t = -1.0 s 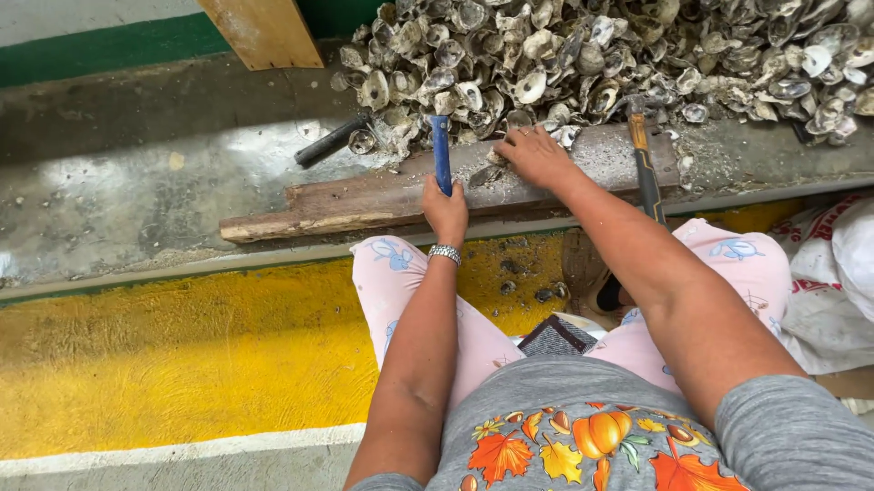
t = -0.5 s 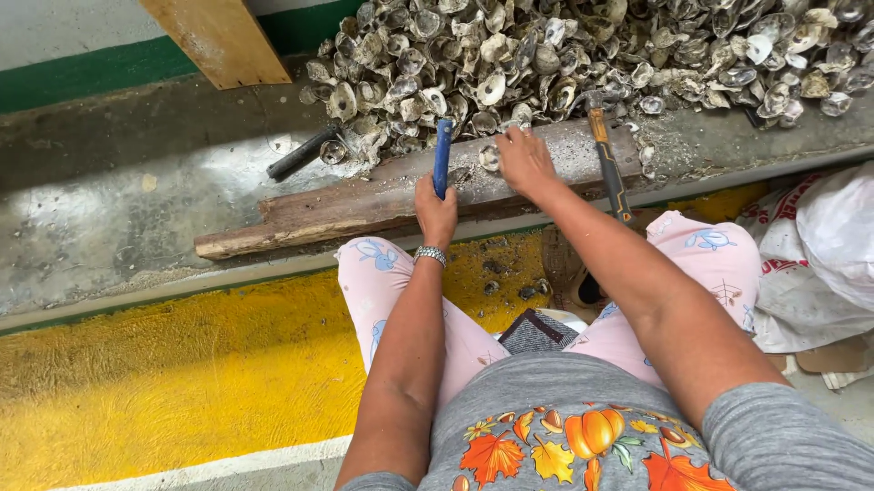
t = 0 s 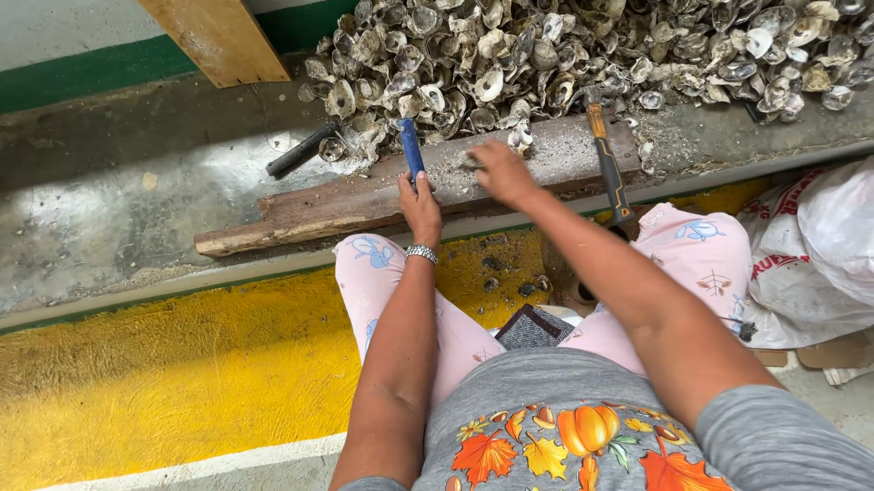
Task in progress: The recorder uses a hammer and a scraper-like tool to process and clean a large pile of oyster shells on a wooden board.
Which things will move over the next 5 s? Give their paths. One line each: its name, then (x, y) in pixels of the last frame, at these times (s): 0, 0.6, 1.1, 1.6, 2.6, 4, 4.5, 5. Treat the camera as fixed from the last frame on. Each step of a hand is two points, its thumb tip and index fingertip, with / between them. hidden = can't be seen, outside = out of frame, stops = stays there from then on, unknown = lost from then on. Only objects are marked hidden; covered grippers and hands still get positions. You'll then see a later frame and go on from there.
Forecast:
blue-handled scraper tool: (412, 153) (460, 155) (467, 159) (471, 155) (470, 155) (458, 160) (449, 161) (443, 163)
hammer with orange and black handle: (604, 151) (604, 151) (602, 148) (538, 148) (582, 124) (589, 139) stops
round grey oyster shell: (470, 162) (490, 157) (490, 157) (490, 157) (490, 157) outside hidden hidden
left hand: (420, 172)/(420, 170) (455, 178)/(452, 174) (462, 177)/(455, 172) (466, 176)/(458, 170) (467, 178)/(462, 176) (460, 178)/(451, 172) (452, 177)/(443, 172) (451, 182)/(438, 178)
right hand: (481, 173)/(472, 150) (676, 175)/(688, 159) (592, 182)/(603, 177) (556, 210)/(559, 186) (587, 178)/(597, 165) (840, 123)/(829, 125) (590, 150)/(584, 150) (508, 154)/(516, 126)

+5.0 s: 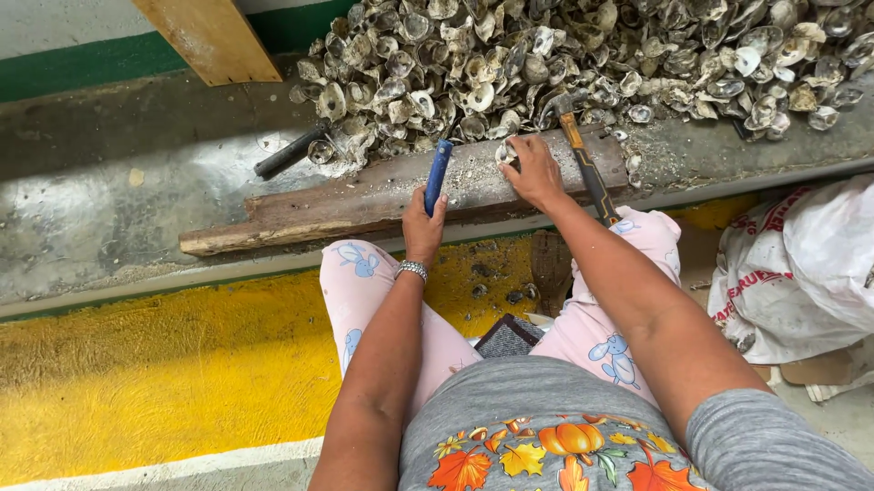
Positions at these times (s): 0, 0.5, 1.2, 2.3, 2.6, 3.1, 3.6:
blue-handled scraper tool: (437, 176) (434, 169) (443, 170) (478, 192) stops
hammer with orange and black handle: (582, 157) (582, 157) (582, 157) (582, 157) (583, 151) (535, 202) (541, 193)
small white oyster shell: (507, 153) (484, 110) (514, 176) (497, 177) stops
left hand: (444, 195)/(432, 190) (443, 188)/(433, 187) (447, 188)/(436, 184) (471, 209)/(461, 201) (466, 215)/(456, 204) stops
right hand: (503, 168)/(512, 140) (480, 117)/(484, 106) (528, 169)/(527, 163) (546, 166)/(554, 152) (585, 179)/(607, 170) (553, 235)/(560, 209) (548, 231)/(559, 210)

